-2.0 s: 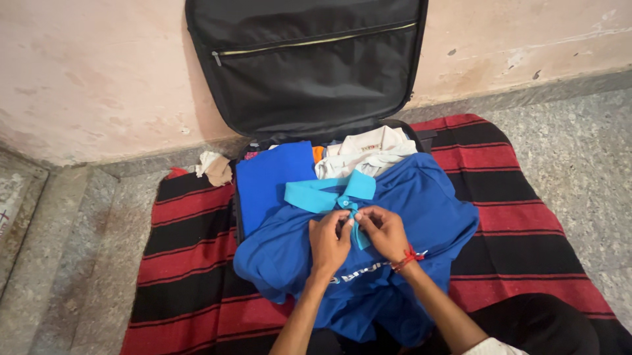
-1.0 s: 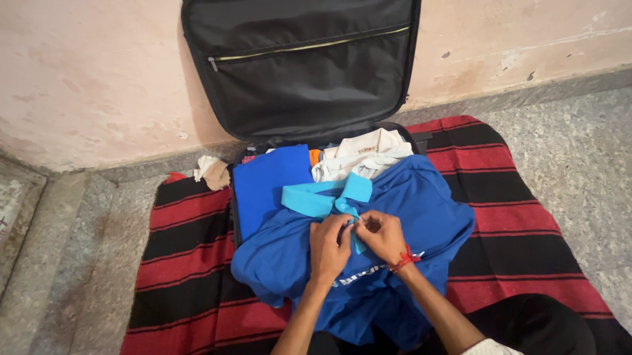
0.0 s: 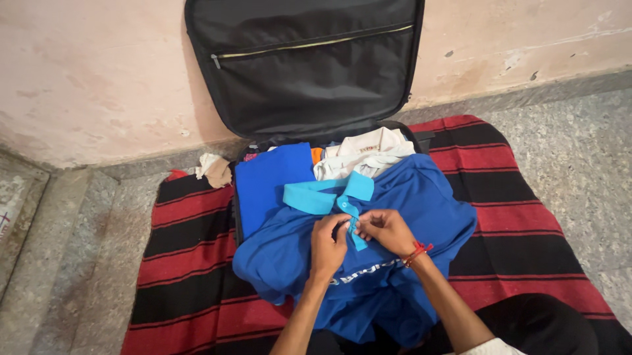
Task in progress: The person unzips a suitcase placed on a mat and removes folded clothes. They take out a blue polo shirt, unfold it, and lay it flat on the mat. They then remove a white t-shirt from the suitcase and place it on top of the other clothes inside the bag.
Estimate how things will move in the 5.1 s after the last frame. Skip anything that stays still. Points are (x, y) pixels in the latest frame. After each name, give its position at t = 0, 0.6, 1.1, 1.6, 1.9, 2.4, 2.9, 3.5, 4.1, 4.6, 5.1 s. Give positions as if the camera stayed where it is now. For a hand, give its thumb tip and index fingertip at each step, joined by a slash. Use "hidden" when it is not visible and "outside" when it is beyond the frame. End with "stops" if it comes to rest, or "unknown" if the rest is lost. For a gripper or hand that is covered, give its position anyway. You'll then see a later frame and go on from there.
right hand: (361, 225)/(357, 225) (360, 226)/(356, 225) (359, 224)/(356, 226) (358, 222)/(356, 226) (360, 221)/(360, 222) (365, 220)/(359, 213) (353, 227)/(358, 217) (357, 216)/(357, 214) (356, 217)/(357, 215) (360, 214)/(359, 217) (373, 211)/(376, 204)

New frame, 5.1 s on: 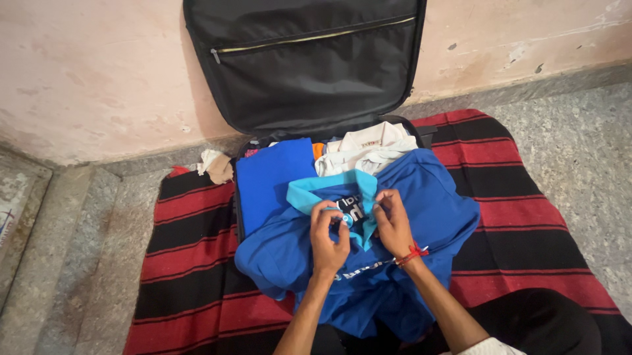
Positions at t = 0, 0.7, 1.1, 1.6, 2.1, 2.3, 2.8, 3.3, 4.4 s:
left hand: (343, 222)/(341, 217) (319, 220)/(294, 201) (307, 200)/(300, 197) (300, 216)/(288, 200) (297, 223)/(283, 208) (293, 239)/(286, 219) (264, 216)/(275, 210) (284, 225)/(271, 190) (306, 206)/(299, 197)
right hand: (375, 206)/(378, 200) (373, 203)/(379, 188) (377, 189)/(372, 192) (373, 195)/(372, 194) (382, 199)/(378, 197) (395, 190)/(387, 190) (410, 185)/(402, 179) (406, 189)/(396, 169) (463, 158)/(466, 153)

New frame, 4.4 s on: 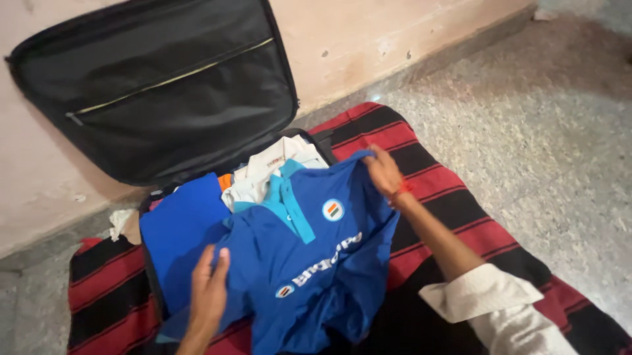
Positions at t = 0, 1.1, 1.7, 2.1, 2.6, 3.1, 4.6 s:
blue polo shirt with turquoise collar: (308, 266) (444, 162) (423, 180) (425, 183) (427, 199) (433, 198) (453, 207)
left hand: (226, 250)/(220, 241) (347, 115)/(335, 97) (407, 254)/(396, 235) (384, 263)/(379, 255) (393, 279)/(378, 272) (365, 271)/(358, 273) (382, 307)/(381, 307)
right hand: (367, 152)/(369, 146) (517, 60)/(561, 39) (499, 205)/(512, 210) (493, 231)/(497, 240) (538, 220)/(537, 223) (544, 236)/(550, 231) (582, 240)/(601, 247)

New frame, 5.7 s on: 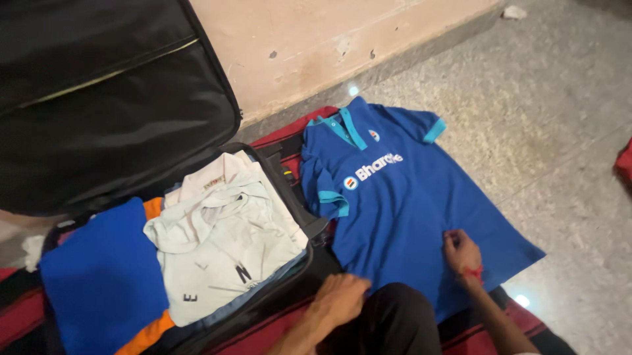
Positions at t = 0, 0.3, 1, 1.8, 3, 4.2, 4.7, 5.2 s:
blue polo shirt with turquoise collar: (407, 202) (409, 199) (409, 199) (409, 199) (420, 196) stops
black suitcase: (138, 184) (138, 184) (136, 199) (98, 200) (136, 185) stops
left hand: (365, 296)/(365, 289) (354, 237)/(355, 217) (79, 319)/(38, 315) (35, 338)/(25, 327) (321, 170)/(318, 166) (298, 188)/(292, 178) (303, 193)/(297, 191) (308, 207)/(307, 192)
right hand: (446, 232)/(449, 233) (450, 229)/(453, 230) (303, 213)/(312, 191) (277, 208)/(287, 194) (315, 186)/(313, 183) (330, 204)/(323, 188) (326, 207)/(324, 200) (327, 210)/(318, 208)

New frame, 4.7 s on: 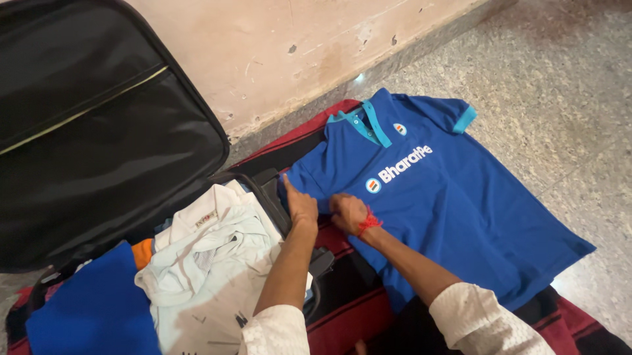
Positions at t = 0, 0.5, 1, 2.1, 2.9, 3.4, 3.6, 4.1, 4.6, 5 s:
left hand: (312, 201)/(306, 199) (319, 215)/(317, 197) (316, 200)/(311, 188) (398, 294)/(388, 242) (397, 306)/(402, 281) (407, 317)/(414, 297) (404, 325)/(409, 304) (398, 259)/(394, 240) (403, 287)/(407, 261) (411, 308)/(415, 281)
right hand: (337, 216)/(334, 208) (339, 219)/(330, 217) (346, 229)/(348, 219) (495, 252)/(520, 227) (490, 243)/(514, 218) (490, 243)/(513, 216) (490, 241)/(515, 215) (493, 245)/(516, 219) (495, 247)/(517, 222) (494, 245)/(518, 224)

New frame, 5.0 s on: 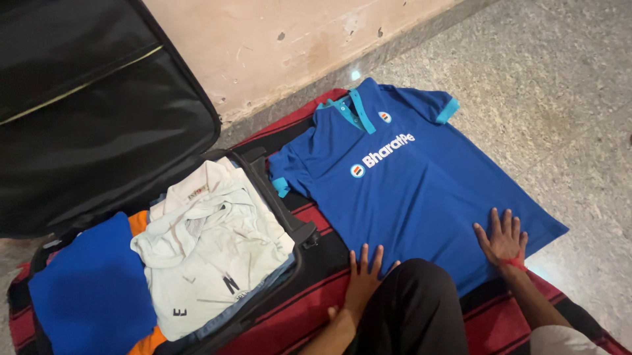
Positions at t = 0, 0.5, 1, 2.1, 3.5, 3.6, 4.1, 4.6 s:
left hand: (395, 284)/(398, 259) (393, 270)/(389, 255) (396, 259)/(375, 202) (398, 264)/(375, 207) (392, 263)/(380, 224) (391, 266)/(378, 227) (384, 274)/(371, 232) (377, 268)/(370, 234)
right hand: (473, 225)/(495, 206) (474, 223)/(488, 204) (483, 200)/(489, 192) (440, 115)/(453, 85) (463, 185)/(475, 169) (462, 185)/(474, 170) (452, 200)/(461, 193) (426, 244)/(438, 219)

